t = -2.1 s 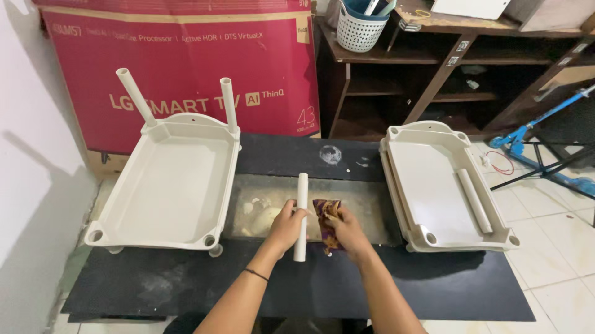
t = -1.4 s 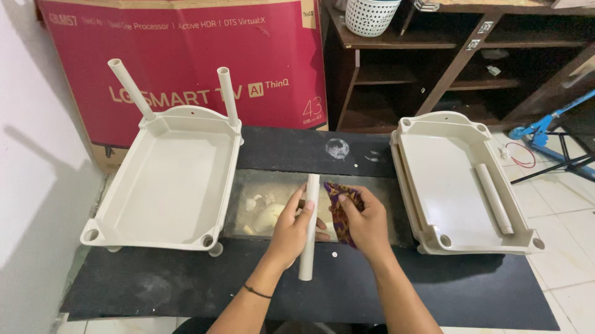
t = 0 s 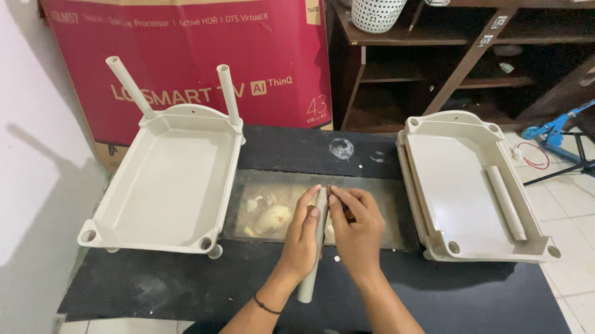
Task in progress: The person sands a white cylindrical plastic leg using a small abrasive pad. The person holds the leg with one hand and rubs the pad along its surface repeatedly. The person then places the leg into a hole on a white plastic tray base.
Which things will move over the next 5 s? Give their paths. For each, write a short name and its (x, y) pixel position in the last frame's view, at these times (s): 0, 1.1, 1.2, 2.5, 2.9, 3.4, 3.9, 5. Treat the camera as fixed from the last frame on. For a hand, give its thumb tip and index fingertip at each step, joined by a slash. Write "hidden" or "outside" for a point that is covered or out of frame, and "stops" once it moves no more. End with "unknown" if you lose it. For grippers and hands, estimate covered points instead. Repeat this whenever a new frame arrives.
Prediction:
white plastic tube leg: (314, 244) (310, 245) (307, 241) (297, 248) (297, 248) (302, 252) (304, 255) (308, 260)
purple and brown patterned pad: (346, 212) (314, 204) (313, 201) (297, 219) (298, 221) (313, 219) (313, 227) (317, 221)
left hand: (310, 210)/(316, 186) (301, 215)/(308, 188) (297, 218)/(305, 190) (289, 224)/(292, 198) (290, 224)/(297, 197) (293, 228)/(303, 201) (299, 230)/(310, 205) (298, 233)/(310, 206)
right hand: (330, 200)/(330, 188) (316, 221)/(313, 203) (316, 224)/(312, 204) (305, 228)/(301, 209) (306, 230)/(301, 212) (313, 226)/(310, 208) (315, 228)/(315, 211) (318, 229)/(314, 215)

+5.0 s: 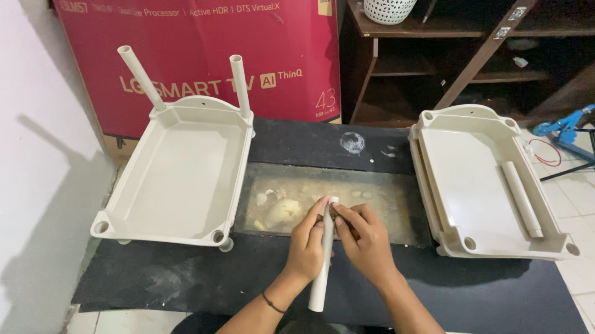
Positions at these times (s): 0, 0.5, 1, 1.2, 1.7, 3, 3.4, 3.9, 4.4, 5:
white plastic tube leg: (325, 253) (317, 247) (322, 243) (318, 244) (319, 242) (313, 215) (314, 206) (321, 209) (321, 213) (313, 209)
purple and brown patterned pad: (335, 214) (322, 229) (333, 223) (328, 233) (329, 227) (312, 231) (318, 224) (330, 223) (334, 224) (318, 226)
left hand: (316, 226)/(328, 199) (308, 220)/(319, 193) (316, 217)/(323, 196) (314, 216)/(321, 194) (310, 215)/(314, 193) (303, 202)/(306, 178) (305, 200)/(309, 188) (317, 205)/(319, 190) (312, 206)/(319, 196) (304, 203)/(312, 192)
right hand: (336, 223)/(332, 209) (328, 233)/(321, 216) (340, 229)/(330, 209) (333, 237)/(329, 222) (330, 232)/(330, 219) (321, 241)/(316, 217) (315, 237)/(318, 209) (325, 233)/(329, 206) (324, 235)/(328, 209) (318, 241)/(316, 221)

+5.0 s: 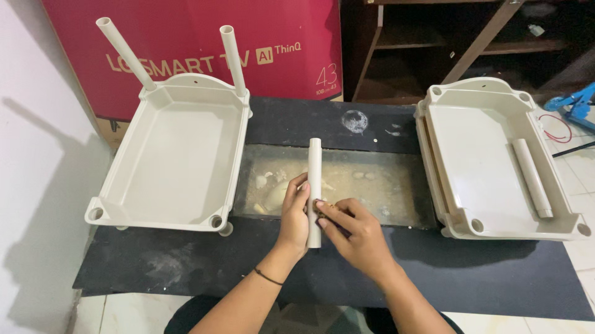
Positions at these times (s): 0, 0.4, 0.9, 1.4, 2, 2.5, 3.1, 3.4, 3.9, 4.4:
white plastic tube leg: (314, 192) (311, 188) (304, 186) (301, 186) (304, 186) (315, 190) (327, 199) (332, 209) (339, 222) (345, 229)
purple and brown patterned pad: (320, 210) (315, 216) (308, 232) (313, 225) (311, 228) (317, 220) (334, 206) (346, 203) (350, 205) (365, 198)
left hand: (305, 186)/(314, 175) (301, 182)/(311, 172) (293, 178)/(302, 168) (290, 179)/(300, 171) (292, 181)/(304, 172) (302, 183)/(315, 174) (317, 194)/(328, 184) (323, 201)/(331, 194) (333, 210)/(337, 204) (346, 214)/(344, 210)
right hand: (320, 226)/(317, 205) (318, 227)/(313, 209) (308, 239)/(305, 225) (313, 231)/(310, 219) (311, 230)/(311, 215) (317, 225)/(316, 210) (334, 214)/(332, 196) (342, 209)/(346, 189) (354, 205)/(356, 188) (366, 197)/(370, 181)

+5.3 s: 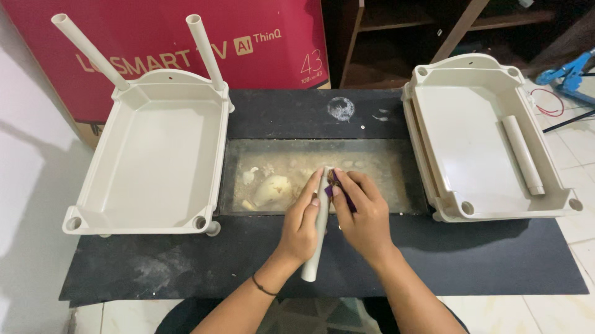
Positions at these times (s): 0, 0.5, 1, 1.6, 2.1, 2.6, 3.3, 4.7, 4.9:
white plastic tube leg: (320, 223) (321, 226) (320, 226) (317, 224) (311, 219) (305, 214) (296, 196) (291, 184) (292, 184)
purple and brown patterned pad: (336, 188) (329, 195) (332, 194) (320, 200) (317, 202) (312, 205) (299, 200) (294, 222) (293, 218)
left hand: (312, 204)/(319, 170) (315, 204)/(322, 173) (314, 204)/(321, 172) (309, 199)/(313, 170) (301, 200)/(305, 167) (294, 195)/(294, 159) (285, 184)/(283, 158) (281, 170)/(288, 161) (282, 169)/(288, 161)
right hand: (335, 190)/(336, 171) (334, 193)/(333, 177) (337, 191)/(335, 177) (327, 200)/(324, 184) (323, 201)/(319, 189) (310, 207)/(312, 192) (299, 215)/(300, 191) (299, 227)/(294, 212) (296, 228)/(292, 212)

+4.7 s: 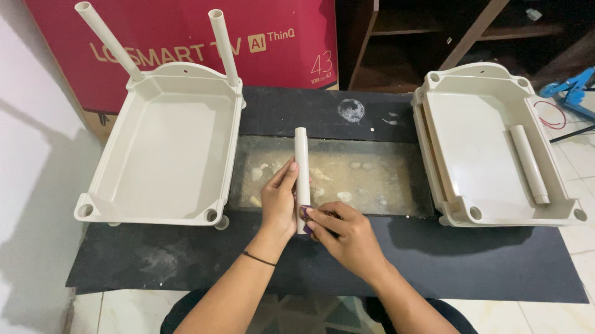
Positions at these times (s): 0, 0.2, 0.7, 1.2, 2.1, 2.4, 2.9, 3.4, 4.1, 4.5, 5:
white plastic tube leg: (303, 181) (304, 180) (299, 179) (302, 184) (310, 199) (311, 200) (311, 201) (303, 196) (295, 194) (309, 202) (319, 211)
purple and brown patterned pad: (307, 218) (307, 215) (312, 220) (309, 217) (318, 211) (323, 210) (311, 216) (311, 233) (302, 233) (313, 212) (325, 204)
left hand: (295, 166)/(301, 158) (296, 165)/(301, 157) (290, 164)/(295, 157) (291, 169)/(297, 155) (300, 180)/(304, 152) (302, 181)/(305, 153) (302, 180)/(307, 152) (292, 174)/(294, 150) (283, 172)/(283, 149) (298, 182)/(301, 157) (309, 186)/(312, 161)
right hand: (312, 224)/(307, 208) (309, 225)/(306, 208) (305, 230)/(301, 216) (312, 221)/(310, 206) (314, 217)/(317, 202) (318, 212)/(320, 197) (315, 221)/(315, 207) (312, 236)/(309, 222) (305, 239)/(302, 226) (314, 217)/(315, 203) (325, 208)/(328, 192)

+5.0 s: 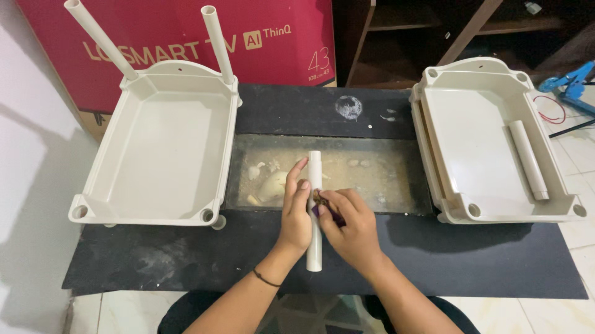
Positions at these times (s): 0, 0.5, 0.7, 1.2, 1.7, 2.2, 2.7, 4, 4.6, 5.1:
white plastic tube leg: (315, 211) (320, 219) (319, 219) (326, 225) (324, 224) (326, 224) (328, 226) stops
purple and brown patterned pad: (321, 203) (332, 188) (325, 190) (341, 178) (333, 186) (341, 177) (335, 186) (340, 181) (341, 185) (335, 187)
left hand: (305, 186)/(307, 160) (313, 195)/(317, 165) (312, 194)/(318, 164) (321, 201)/(327, 170) (320, 200)/(325, 169) (321, 200)/(326, 169) (323, 200)/(327, 169) (319, 189)/(326, 177) stops
right hand: (321, 207)/(323, 191) (333, 194)/(334, 176) (333, 199)/(330, 180) (345, 190)/(343, 171) (340, 194)/(338, 175) (345, 189)/(341, 171) (340, 194)/(336, 174) (345, 193)/(340, 176) (347, 195)/(341, 176) (340, 193)/(341, 177)

